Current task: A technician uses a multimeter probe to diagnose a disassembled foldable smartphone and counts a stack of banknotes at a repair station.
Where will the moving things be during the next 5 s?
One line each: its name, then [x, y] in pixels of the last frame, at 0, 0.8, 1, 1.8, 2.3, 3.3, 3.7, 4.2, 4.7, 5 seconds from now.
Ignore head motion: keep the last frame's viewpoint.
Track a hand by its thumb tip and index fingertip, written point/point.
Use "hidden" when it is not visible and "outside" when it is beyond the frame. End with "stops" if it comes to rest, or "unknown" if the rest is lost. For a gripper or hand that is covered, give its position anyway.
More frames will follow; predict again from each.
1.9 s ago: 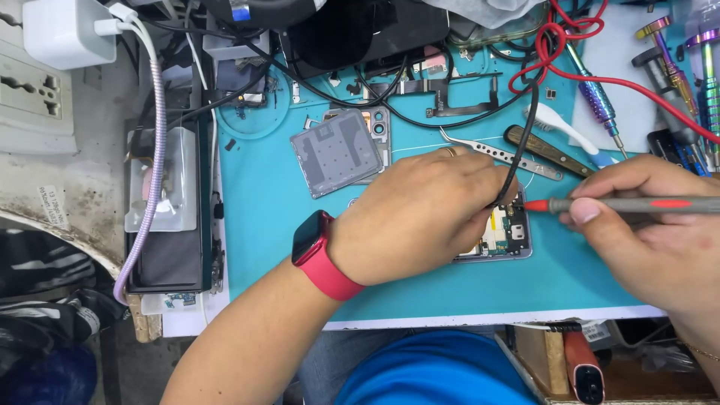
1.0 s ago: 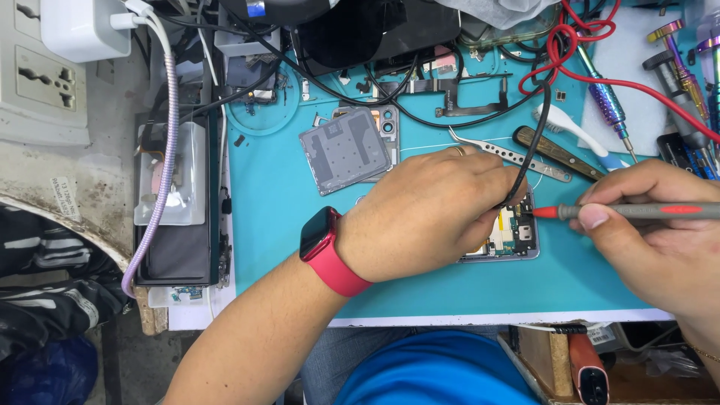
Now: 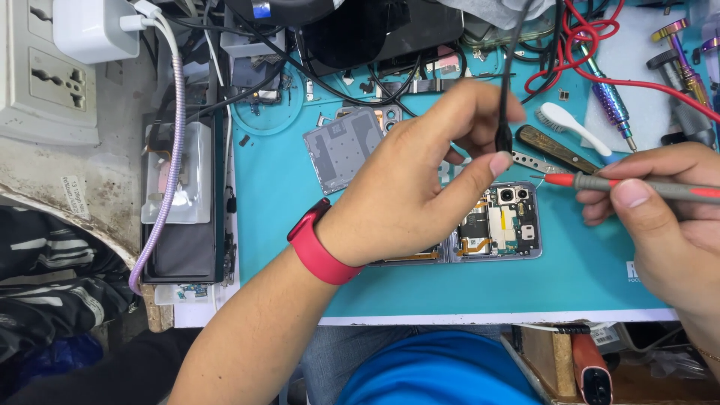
gray and red multimeter probe: [671, 190] [661, 205] [659, 206] [657, 206] [656, 208] [658, 205] [681, 166] [656, 155] [628, 177] [598, 162]
black test lead with clip: [503, 137] [503, 200] [505, 198] [503, 197] [502, 198] [503, 198] [524, 307] stops
stack of blue banknotes: hidden hidden hidden hidden hidden [152, 131] [152, 131] [152, 131] [231, 184] [472, 222]
left hand: [500, 157]/[516, 121] [489, 209]/[501, 213] [489, 210]/[502, 212] [490, 209]/[495, 211] [490, 209]/[495, 211] [492, 211]/[490, 210] [554, 241]/[538, 168] [117, 243]/outside [187, 232]/[124, 232] [531, 279]/[473, 183]
right hand: [622, 180]/[615, 167] [592, 202]/[593, 197] [588, 201]/[590, 198] [586, 201]/[585, 198] [584, 201]/[586, 198] [588, 200]/[587, 197] [638, 162]/[626, 130] [617, 156]/[606, 125] [607, 178]/[611, 126] [650, 258]/[655, 168]

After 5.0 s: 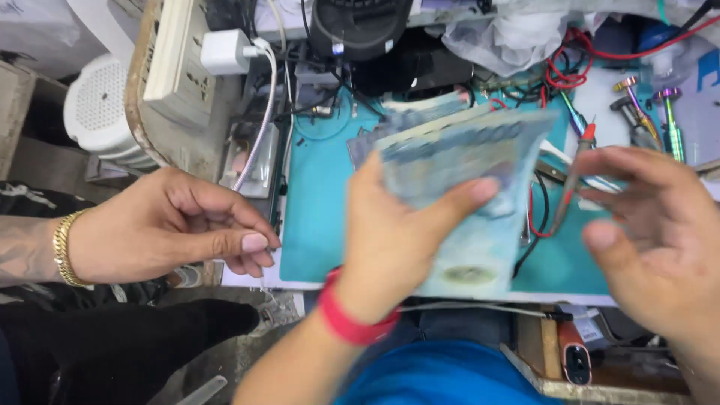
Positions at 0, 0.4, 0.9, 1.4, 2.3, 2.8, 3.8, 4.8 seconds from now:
stack of blue banknotes: [467, 197] [566, 160] [423, 322] [393, 337] [435, 306] [461, 271] [485, 289] [515, 281]
left hand: [491, 191]/[462, 143] [487, 171]/[471, 150] [436, 292]/[428, 241] [348, 309]/[360, 267] [395, 309]/[402, 275] [445, 263]/[440, 225] [456, 278]/[455, 259] [444, 264]/[464, 276]
right hand: [591, 220]/[594, 160] [588, 183]/[567, 155] [447, 346]/[423, 272] [427, 356]/[422, 300] [450, 292]/[447, 290] [493, 265]/[480, 256] [547, 281]/[548, 232] [589, 234]/[577, 211]

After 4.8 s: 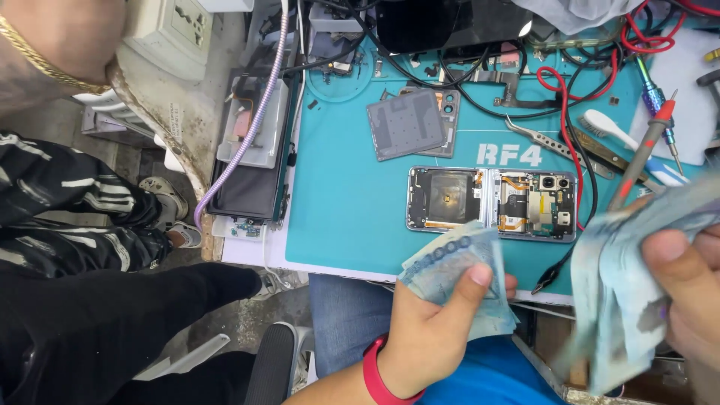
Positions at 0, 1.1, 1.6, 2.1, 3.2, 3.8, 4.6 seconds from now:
stack of blue banknotes: [551, 281] [527, 270] [405, 311] [471, 309] [496, 342] [445, 340] [327, 359]
left hand: [484, 266]/[503, 278] [546, 320]/[563, 258] [398, 298]/[295, 257] [453, 285]/[355, 258] [484, 326]/[488, 323] [401, 316]/[420, 273] [334, 353]/[322, 334]
right hand: [657, 240]/[637, 209] [551, 299]/[518, 221] [511, 324]/[470, 292] [648, 289]/[494, 272] [508, 351]/[497, 338] [513, 383]/[488, 367] [506, 364]/[499, 343]

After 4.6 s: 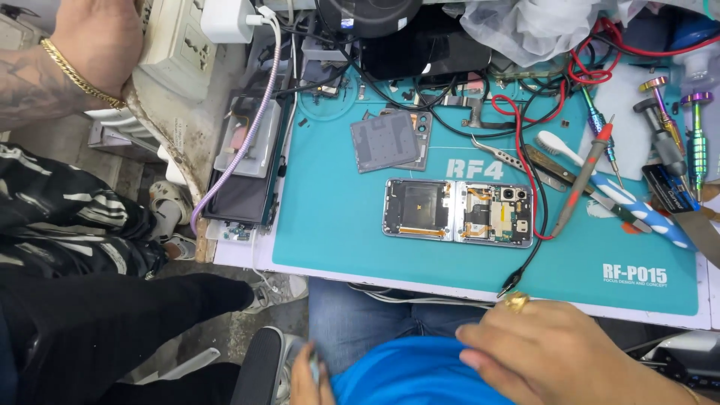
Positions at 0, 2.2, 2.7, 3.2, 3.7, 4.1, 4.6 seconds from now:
gray and red multimeter probe: [583, 178] [590, 184] [673, 181] [658, 187] [634, 208] [623, 208] [621, 208]
black test lead with clip: [511, 281] [511, 281] [533, 265] [477, 140] [489, 164] stops
left hand: [320, 361]/[310, 342] [388, 358]/[386, 338] [497, 279]/[506, 273] [486, 155]/[495, 149] [485, 179]/[484, 172] stops
right hand: [466, 355]/[462, 337] [584, 203]/[573, 188] [695, 183]/[673, 158] [615, 186]/[619, 188] [567, 207]/[566, 206] [556, 205]/[552, 209] [555, 206]/[549, 205]

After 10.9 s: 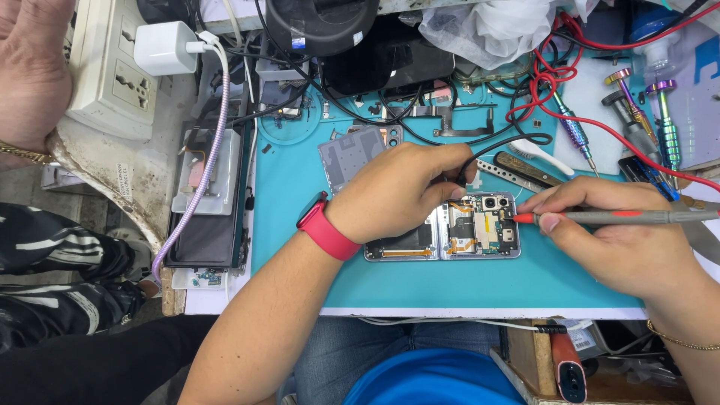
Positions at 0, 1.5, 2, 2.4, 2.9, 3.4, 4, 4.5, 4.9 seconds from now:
gray and red multimeter probe: [611, 216] [611, 218] [612, 218] [611, 219] [611, 219] [606, 218] [617, 212] [579, 221] [575, 220]
right hand: [541, 215]/[535, 217] [544, 213]/[536, 212] [543, 215]/[536, 213] [543, 216]/[536, 215] [543, 215]/[535, 218] [540, 210]/[539, 219] [555, 205]/[566, 195] [529, 221]/[526, 209] [526, 220]/[523, 205]

